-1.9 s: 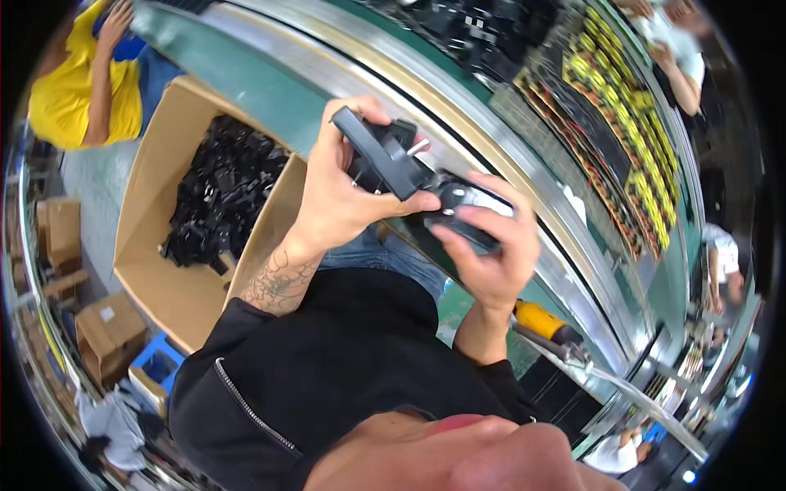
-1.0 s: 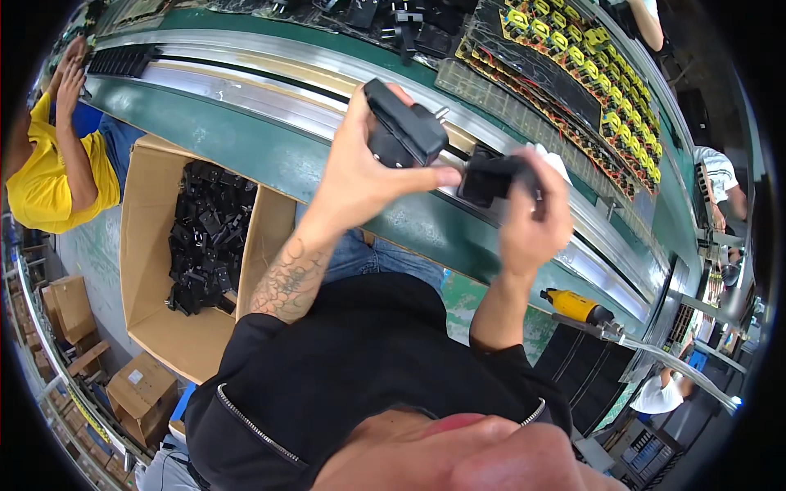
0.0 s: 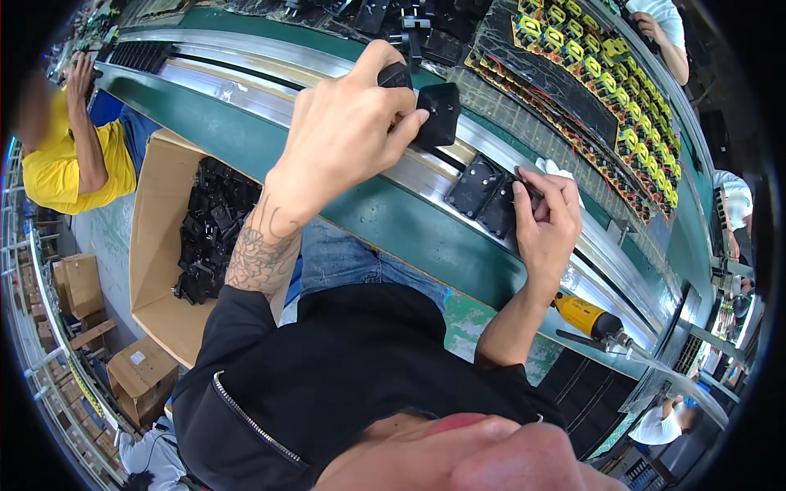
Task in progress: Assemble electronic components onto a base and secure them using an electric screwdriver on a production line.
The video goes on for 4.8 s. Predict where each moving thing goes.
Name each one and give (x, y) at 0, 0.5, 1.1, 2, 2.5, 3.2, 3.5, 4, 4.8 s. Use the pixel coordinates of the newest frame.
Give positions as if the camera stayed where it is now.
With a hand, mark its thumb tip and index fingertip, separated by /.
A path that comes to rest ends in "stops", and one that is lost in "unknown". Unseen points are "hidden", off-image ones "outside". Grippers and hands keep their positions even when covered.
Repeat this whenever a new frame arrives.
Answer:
black plug adapter housing: (393, 77) (417, 92) (424, 61) (456, 158) (447, 141) (274, 93) stops
black plug adapter housing: (437, 114) (454, 96) (505, 129) (505, 129) (505, 129) (505, 129) (497, 124) (395, 152) (249, 84)
left hand: (410, 127)/(400, 102) (429, 131)/(425, 109) (433, 104)/(430, 94) (412, 167)/(463, 133) (428, 135)/(440, 133) (498, 115)/(502, 107) (474, 106)/(474, 97) (415, 125)/(436, 120) (213, 271)/(200, 256)

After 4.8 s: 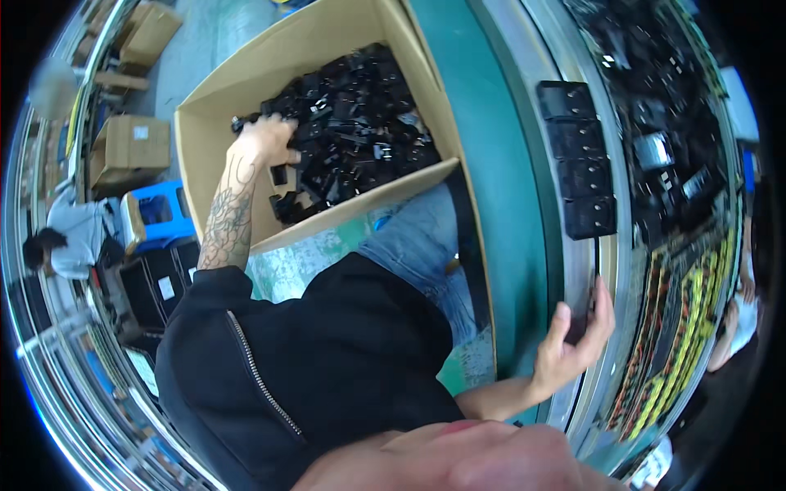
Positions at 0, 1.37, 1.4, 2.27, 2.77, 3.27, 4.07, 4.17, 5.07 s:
black plug adapter housing: hidden (347, 101) (368, 105) (612, 279) (605, 281) (598, 282) stops
black plug adapter housing: hidden (357, 138) (378, 143) (586, 341) (593, 329) (595, 310) stops
left hand: (298, 152)/(296, 125) (387, 110)/(391, 106) (409, 113)/(414, 111) (578, 298)/(630, 287) (570, 306)/(623, 282) (332, 133)/(325, 113) (326, 152)/(322, 132) (324, 158)/(318, 138) (407, 178)/(419, 156)
right hand: (567, 304)/(600, 283) (555, 307)/(578, 293) (539, 303)/(565, 288) (588, 337)/(600, 331) (590, 336)/(606, 328) (603, 353)/(611, 342) (595, 350)/(603, 338) (590, 346)/(599, 334) (562, 361)/(576, 354)

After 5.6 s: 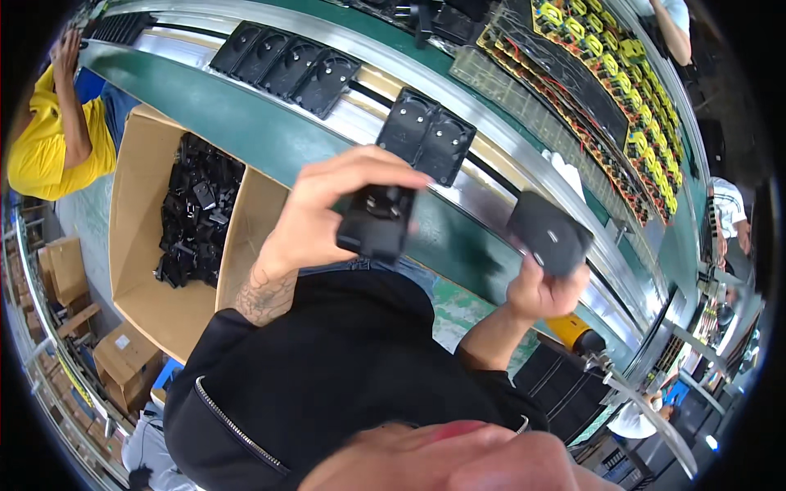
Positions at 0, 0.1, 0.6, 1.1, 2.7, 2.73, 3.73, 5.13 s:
black plug adapter housing: (549, 233) (528, 208) (523, 194) (484, 184) hidden hidden hidden hidden
black plug adapter housing: (377, 218) (369, 205) (378, 202) (384, 202) hidden hidden hidden hidden
left hand: (401, 234)/(429, 189) (395, 213)/(414, 166) (395, 211)/(407, 166) (379, 209)/(401, 152) (224, 110)/(220, 82) (167, 119)/(158, 98) (225, 250)/(208, 254) (218, 250)/(206, 257)
right hand: (521, 251)/(538, 251) (512, 224)/(527, 225) (507, 204)/(522, 206) (495, 177)/(509, 181) (547, 212)/(546, 207) (545, 206)/(544, 201) (319, 271)/(306, 266) (306, 317)/(288, 314)

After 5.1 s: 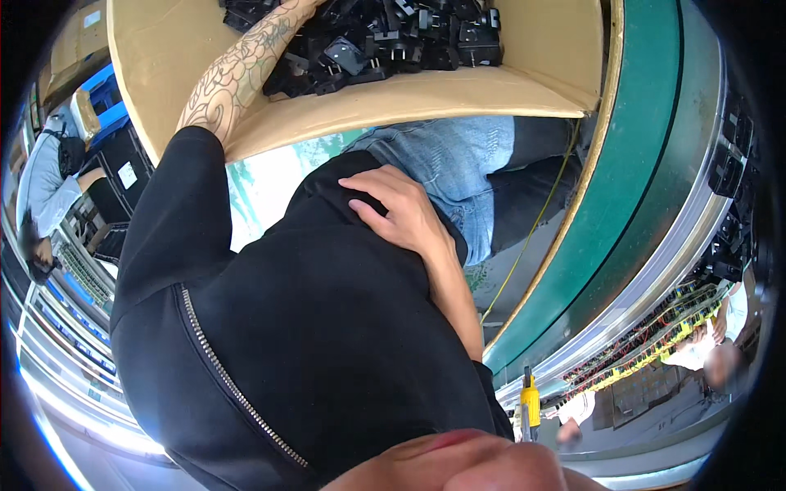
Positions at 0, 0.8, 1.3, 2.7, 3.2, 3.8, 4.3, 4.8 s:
black plug adapter housing: hidden hidden (438, 276) (602, 385) (665, 258) (680, 268) stops
black plug adapter housing: hidden hidden hidden (656, 314) (653, 311) (650, 306) (649, 285) (659, 291)
black plug adapter housing: hidden hidden (464, 155) (658, 274) (624, 195) (585, 209) (603, 226) (630, 311)
black plug adapter housing: hidden hidden hidden (621, 284) (580, 201) (549, 207) (562, 233) (570, 311)
left hand: (304, 0)/outside outside (460, 216)/(534, 163) (688, 281)/(684, 261) (685, 152)/(657, 166) (639, 175)/(622, 186) (654, 186)/(633, 204) (653, 292)/(639, 282)
right hand: (361, 205)/(348, 185) (365, 199)/(356, 180) (463, 351)/(498, 340) (597, 369)/(600, 371) (673, 249)/(681, 236) (632, 297)/(670, 298) (620, 273)/(646, 284) (601, 321)/(631, 318)

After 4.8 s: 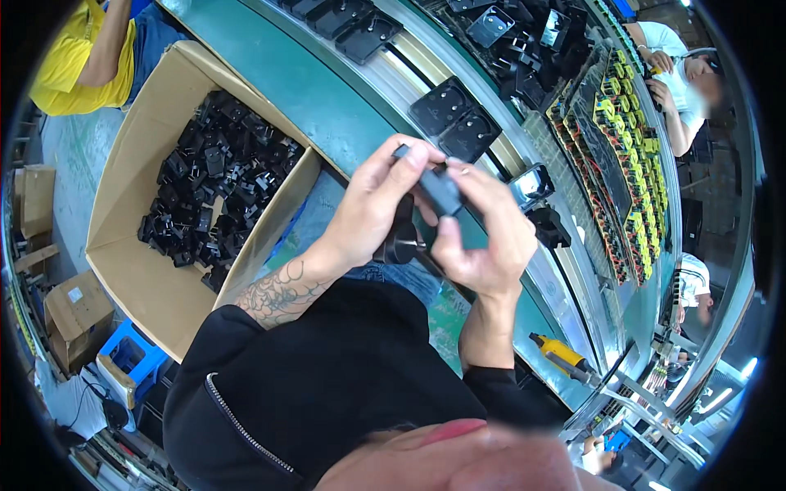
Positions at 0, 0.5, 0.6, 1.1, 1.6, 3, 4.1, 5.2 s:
black plug adapter housing: (529, 188) (524, 199) (523, 201) (520, 209) (509, 192) hidden hidden hidden
black plug adapter housing: (549, 227) (549, 227) (551, 228) (559, 231) (566, 235) hidden hidden hidden
black plug adapter housing: (429, 180) (496, 169) (491, 164) (492, 165) (492, 165) hidden hidden hidden
black plug adapter housing: (399, 239) (374, 209) (373, 217) (370, 221) (451, 230) (491, 165) (467, 136) (467, 136)
left hand: (419, 151)/(439, 159) (363, 132)/(396, 119) (359, 143)/(387, 124) (345, 200)/(367, 174) (448, 227)/(455, 198) (506, 222)/(499, 193) (251, 196)/(234, 202) (177, 163)/(183, 166)
right hand: (450, 213)/(450, 180) (517, 153)/(515, 137) (518, 159)/(525, 139) (496, 219)/(520, 179) (533, 236)/(553, 213) (575, 259)/(573, 243) (580, 243)/(579, 229) (574, 245)/(574, 230)

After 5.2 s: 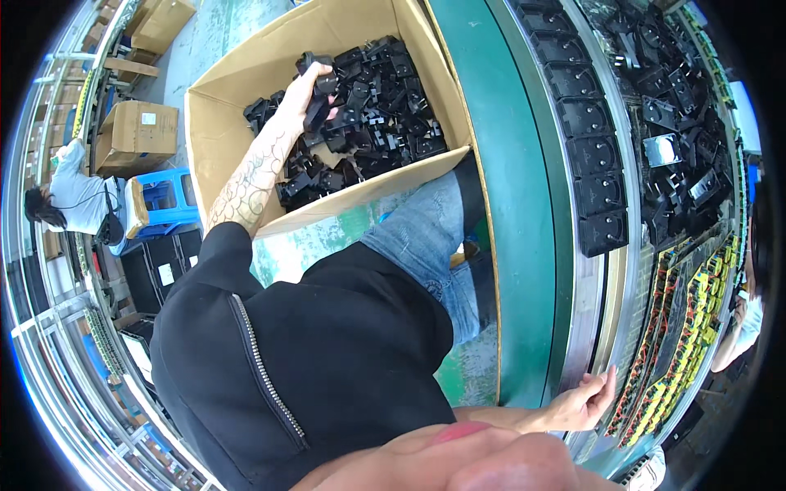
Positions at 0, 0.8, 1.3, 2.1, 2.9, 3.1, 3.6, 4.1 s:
black plug adapter housing: (314, 68) (589, 354) (594, 326) stops
black plug adapter housing: (323, 88) (573, 308) (569, 382) (593, 382) (594, 350) stops
black plug adapter housing: (316, 114) (563, 262) (568, 339) (586, 322) (601, 292) stops
left hand: (329, 73)/(331, 79) (563, 295)/(573, 276) (556, 340)/(580, 329) (594, 299)/(601, 314) (382, 70)/(381, 57) (347, 137)/(331, 117) (394, 151)/(377, 121) (379, 149)/(374, 118)
right hand: (605, 376)/(614, 363) (569, 354)/(594, 354) (536, 391)/(565, 385) (573, 379)/(587, 373) (584, 396)/(600, 383) (579, 390)/(596, 373) (586, 387)/(600, 371) (578, 383)/(591, 369)

